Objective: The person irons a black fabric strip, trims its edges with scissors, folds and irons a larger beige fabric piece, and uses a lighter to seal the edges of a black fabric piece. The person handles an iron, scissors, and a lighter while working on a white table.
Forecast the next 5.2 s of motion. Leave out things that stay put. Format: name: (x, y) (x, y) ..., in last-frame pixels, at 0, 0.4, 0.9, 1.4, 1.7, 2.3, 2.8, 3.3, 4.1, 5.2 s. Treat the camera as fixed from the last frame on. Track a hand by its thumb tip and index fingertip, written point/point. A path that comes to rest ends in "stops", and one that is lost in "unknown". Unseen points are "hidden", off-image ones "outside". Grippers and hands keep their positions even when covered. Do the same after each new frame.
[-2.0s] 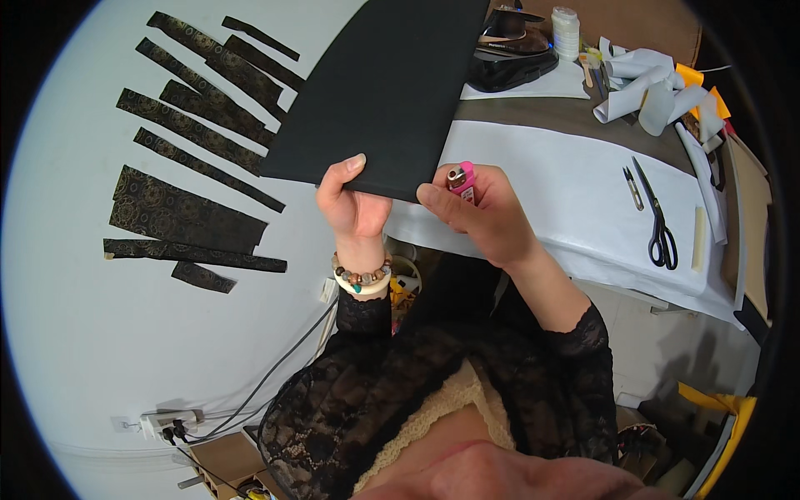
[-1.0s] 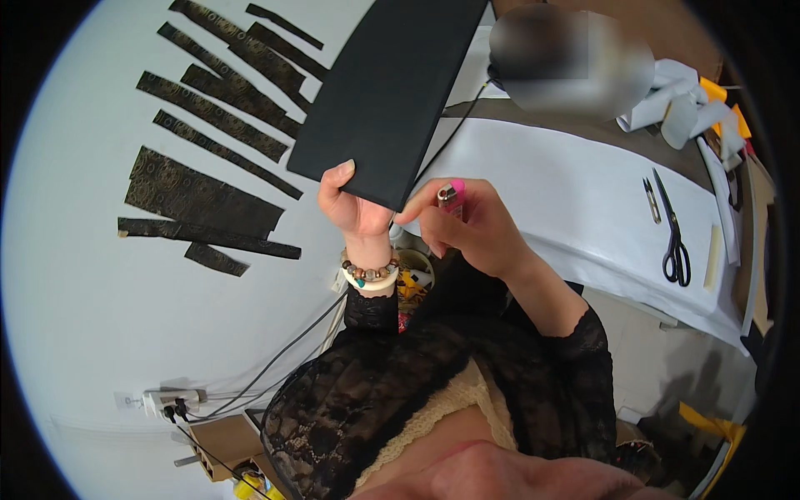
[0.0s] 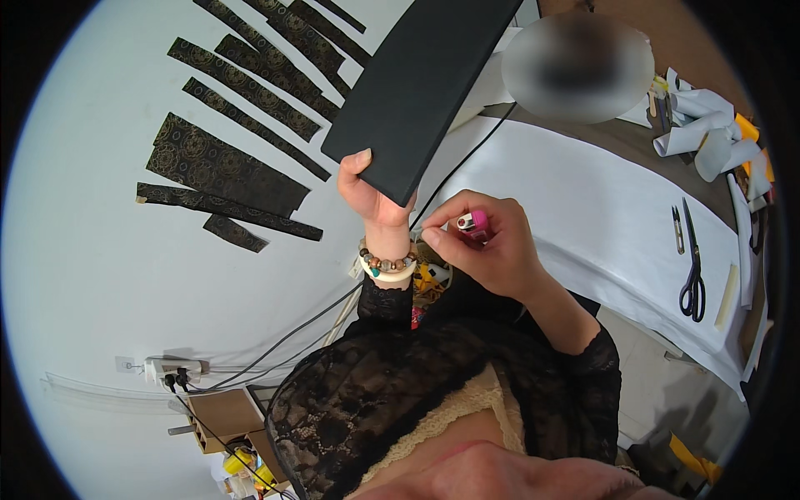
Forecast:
black fabric panel: (415, 94) (429, 93) (460, 90) (463, 42) (434, 45) (419, 70) (418, 86) (426, 85) (416, 77) (380, 103)
pink lighter: (472, 225) (458, 212) (570, 186) (607, 177) (607, 177) hidden hidden hidden hidden hidden
black and bronze cordless iron: (594, 43) (594, 43) (594, 43) (581, 46) (565, 32) (566, 123) (581, 194) (591, 208) (600, 215) (654, 211)
left hand: (364, 152)/(376, 123) (371, 151)/(389, 124) (408, 152)/(425, 109) (443, 96)/(450, 67) (425, 87)/(429, 68) (397, 132)/(409, 94) (393, 151)/(411, 112) (390, 152)/(399, 105) (380, 145)/(406, 117) (453, 151)/(462, 134)
right hand: (433, 237)/(437, 233) (416, 216)/(423, 215) (568, 184)/(577, 185) (586, 36)/(579, 7) (577, 30)/(579, 15) (599, 164)/(604, 100) (600, 205)/(622, 151) (595, 232)/(619, 177) (611, 242)/(639, 180) (621, 251)/(670, 212)

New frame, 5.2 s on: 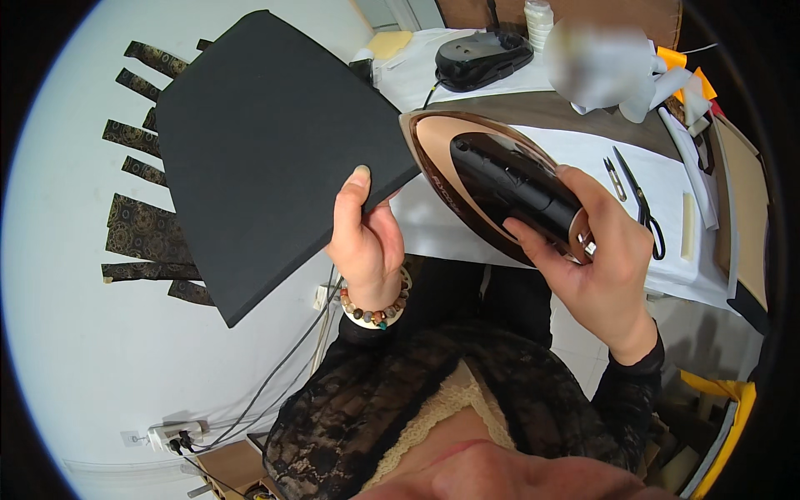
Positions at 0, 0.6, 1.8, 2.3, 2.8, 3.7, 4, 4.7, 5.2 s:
black fabric panel: (275, 156) (305, 137) (356, 124) (364, 127) (375, 127) (432, 118) (442, 122) (438, 126) (446, 122)
black and bronze cordless iron: (498, 185) (543, 210) (569, 115) (584, 123) (605, 137) (662, 187) (664, 197) stops
left hand: (347, 180)/(353, 162) (330, 175)/(327, 137) (370, 146)/(382, 123) (411, 141)/(429, 124) (408, 137)/(428, 121) (445, 134)/(458, 110) (453, 140)/(466, 117) (433, 137)/(454, 110) (456, 140)/(468, 111)
right hand: (527, 224)/(563, 170) (560, 252)/(601, 210) (668, 160)/(636, 93) (678, 161)/(655, 100) (693, 202)/(673, 139) (705, 310)/(661, 243) (688, 322)/(676, 252) (686, 318)/(687, 259) (691, 332)/(669, 246)

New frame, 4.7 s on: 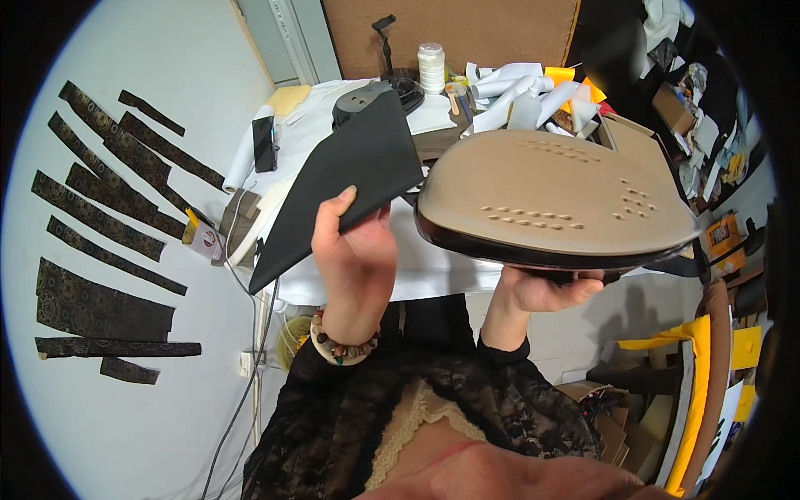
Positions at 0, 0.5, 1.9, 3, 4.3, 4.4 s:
black fabric panel: (344, 177) (351, 173) (267, 165) (314, 159) (363, 243) (366, 240)
black and bronze cordless iron: (552, 203) (556, 198) (573, 245) (514, 161) (558, 283) (554, 285)
left hand: (341, 188)/(357, 162) (361, 188)/(370, 160) (408, 244)/(399, 214) (352, 223)/(341, 193) (420, 292)/(427, 283) (427, 294)/(436, 291)
right hand: (600, 289)/(586, 243) (608, 297)/(566, 237) (582, 344)/(579, 288) (589, 181)/(564, 147) (610, 304)/(602, 283) (608, 306)/(600, 285)

